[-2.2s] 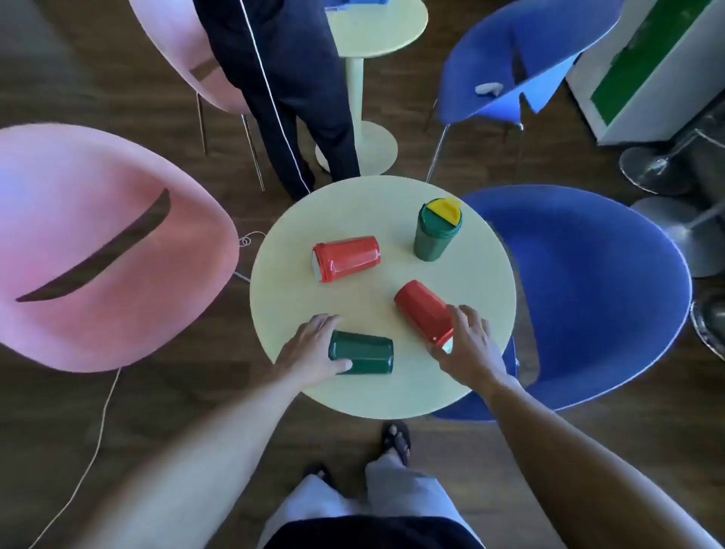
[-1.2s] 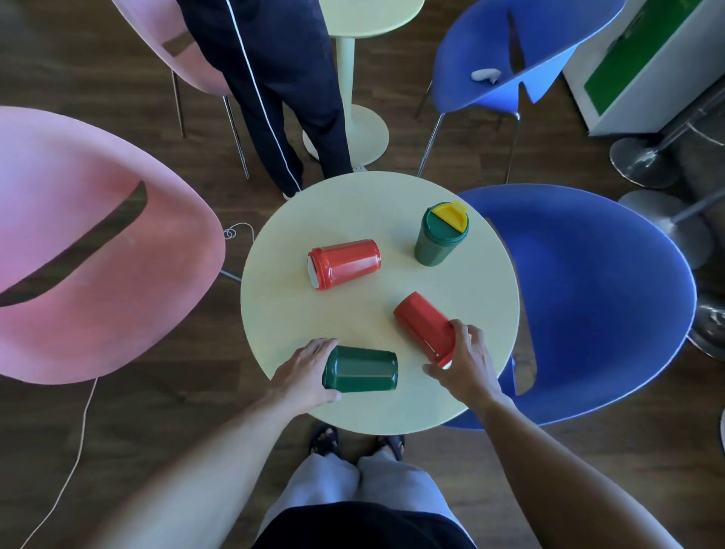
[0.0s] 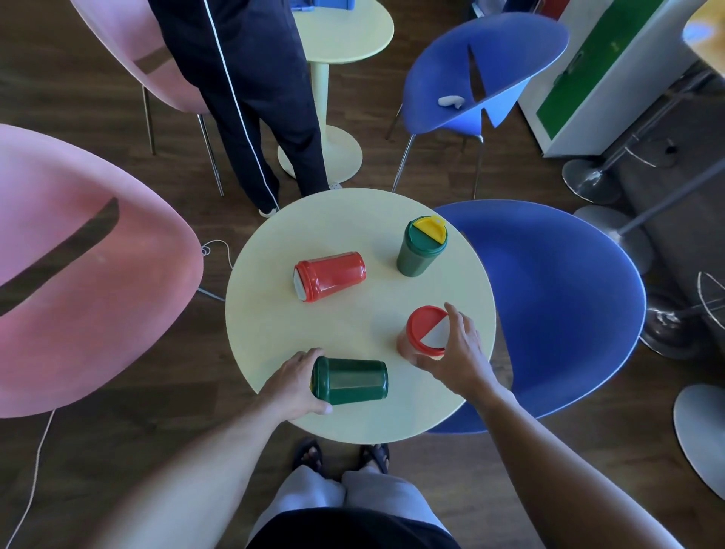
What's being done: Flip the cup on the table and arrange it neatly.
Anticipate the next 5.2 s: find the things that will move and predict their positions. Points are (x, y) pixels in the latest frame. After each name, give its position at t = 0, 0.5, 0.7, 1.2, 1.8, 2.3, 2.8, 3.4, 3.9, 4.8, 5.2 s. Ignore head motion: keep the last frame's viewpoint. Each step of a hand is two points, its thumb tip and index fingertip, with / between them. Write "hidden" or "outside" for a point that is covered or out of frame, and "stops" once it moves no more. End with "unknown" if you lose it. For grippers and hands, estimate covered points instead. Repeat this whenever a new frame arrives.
red cup with white lid flap: (425, 334) (426, 334) (427, 334) (427, 330) (410, 334) stops
green cup with yellow lid flap: (350, 380) (360, 349) (364, 350) (364, 343) (365, 341) (367, 328) (367, 330) (361, 333) stops
green cup with yellow lid flap: (421, 246) (421, 246) (421, 246) (421, 246) (421, 246) (421, 246) (421, 246) (421, 246) (415, 245) (400, 290) (401, 292)
red cup with white lid flap: (330, 276) (330, 276) (330, 276) (330, 276) (330, 276) (330, 276) (330, 276) (330, 276) (332, 272) (331, 275) (342, 253)
left hand: (332, 409)/(324, 353) (350, 375)/(368, 327) (368, 383)/(373, 323) (387, 364)/(355, 315) (373, 374)/(359, 310) (377, 357)/(357, 300) (379, 359)/(355, 300) (361, 297)/(328, 276) (328, 286)/(304, 249) (325, 299)/(307, 259) (350, 269)/(339, 220)
right hand: (406, 357)/(449, 302) (410, 361)/(452, 311) (410, 357)/(454, 307) (409, 346)/(445, 305) (394, 357)/(422, 308) (392, 355)/(422, 308) (393, 357)/(422, 308) (417, 293)/(439, 266) (405, 225)/(432, 204) (380, 288)/(403, 259) (392, 270)/(415, 254)

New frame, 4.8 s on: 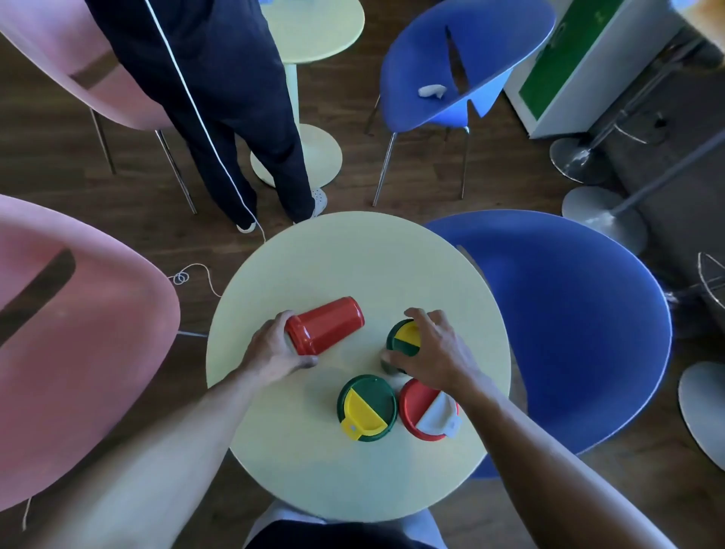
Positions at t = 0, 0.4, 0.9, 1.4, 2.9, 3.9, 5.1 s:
red cup with white lid flap: (324, 326) (335, 306) (343, 322) (342, 347) (360, 342) stops
left hand: (320, 363)/(295, 312) (346, 330)/(328, 271) (340, 345)/(338, 292) (343, 376)/(354, 305) (354, 331)/(346, 309) (364, 370)/(322, 337) (380, 435)/(343, 382)
right hand: (383, 352)/(406, 310) (396, 332)/(419, 303) (407, 334)/(416, 316) (408, 335)/(417, 318) (430, 327)/(431, 318) (434, 369)/(453, 344) (400, 438)/(430, 380)

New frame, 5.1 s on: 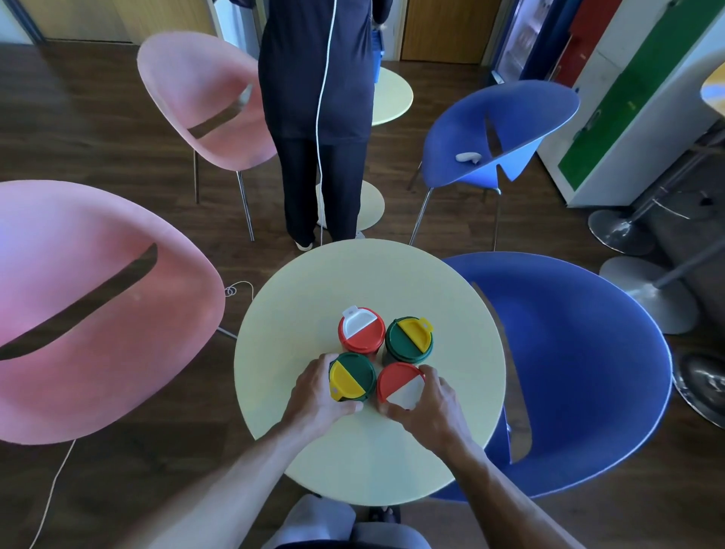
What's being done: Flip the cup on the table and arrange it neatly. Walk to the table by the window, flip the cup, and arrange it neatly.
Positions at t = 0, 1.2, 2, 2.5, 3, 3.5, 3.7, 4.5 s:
left hand: (364, 404)/(341, 358) (366, 403)/(337, 353) (351, 398)/(342, 367) outside/(450, 498) outside outside outside outside
right hand: (379, 405)/(415, 369) (384, 408)/(413, 364) (399, 407)/(416, 374) outside/(474, 539) outside outside outside outside

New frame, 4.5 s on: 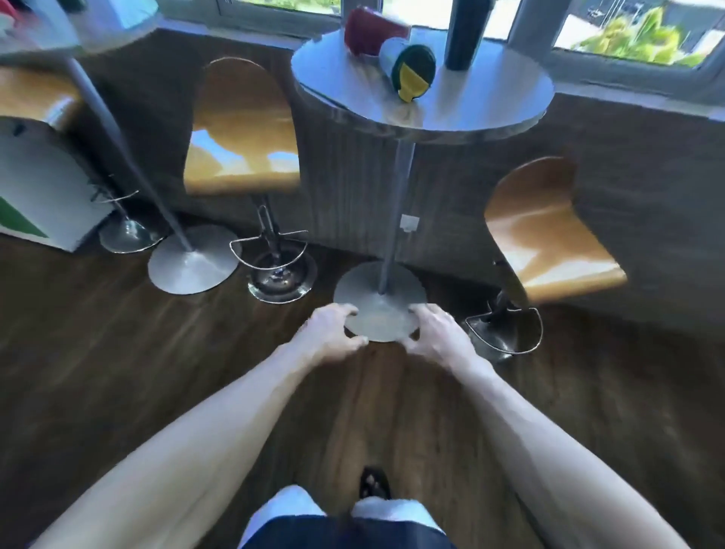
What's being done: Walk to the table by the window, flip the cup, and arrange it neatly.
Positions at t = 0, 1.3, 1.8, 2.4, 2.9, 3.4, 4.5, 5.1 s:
green cup with yellow lid flap: (407, 67) (407, 67) (409, 59) (411, 49) (411, 50) (410, 49) (403, 48) (404, 47)
red cup with white lid flap: (374, 32) (374, 32) (376, 34) (378, 37) (368, 26) (363, 25) (367, 23) (368, 17)
left hand: (367, 340)/(357, 311) (367, 20)/outside unknown
right hand: (397, 339)/(409, 309) (380, 55)/(404, 37) unknown

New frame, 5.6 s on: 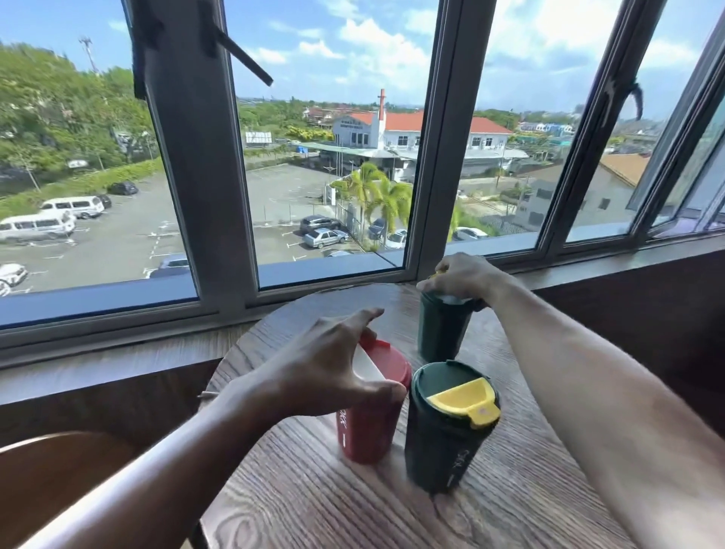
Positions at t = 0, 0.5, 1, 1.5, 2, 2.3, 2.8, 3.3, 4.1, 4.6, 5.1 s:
green cup with yellow lid flap: (449, 426) (449, 426) (449, 426) (449, 426) (447, 427) (445, 426) (446, 427) (445, 427) (442, 433) (439, 440) (456, 499)
red cup with white lid flap: (372, 401) (373, 399) (375, 396) (375, 392) (377, 392) (377, 389) (378, 387) (379, 385) (378, 387) (374, 390) (371, 391)
green cup with yellow lid flap: (445, 320) (417, 341) stops
left hand: (412, 389)/(390, 293) (411, 393)/(383, 296) (406, 389)/(379, 299) (387, 413)/(352, 316) (379, 410)/(359, 341) (377, 400)/(355, 335) (382, 400)/(359, 327) (382, 394)/(359, 330) (390, 402)/(363, 321) (374, 404)/(347, 326) outside/(270, 545)
right hand: (417, 285)/(437, 279) (379, 314)/(405, 305) (384, 314)/(418, 305) (422, 352)/(468, 318) (420, 443)/(466, 359) (421, 439)/(459, 354) (421, 432)/(469, 345) (423, 434)/(461, 351) (424, 412)/(456, 347) (427, 417)/(454, 356) outside/(353, 535)

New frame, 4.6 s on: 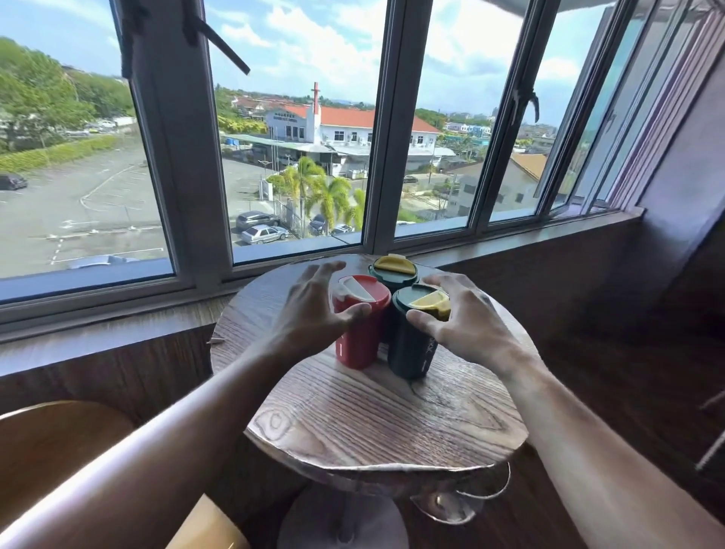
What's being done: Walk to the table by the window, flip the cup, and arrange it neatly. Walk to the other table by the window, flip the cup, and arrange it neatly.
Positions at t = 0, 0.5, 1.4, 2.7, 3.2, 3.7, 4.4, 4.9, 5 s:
green cup with yellow lid flap: (416, 331) (432, 348) hidden hidden hidden hidden hidden hidden hidden
left hand: (372, 308)/(345, 261) (352, 467)/(312, 400) outside unknown
right hand: (409, 312)/(422, 276) (367, 456)/(368, 386) outside unknown

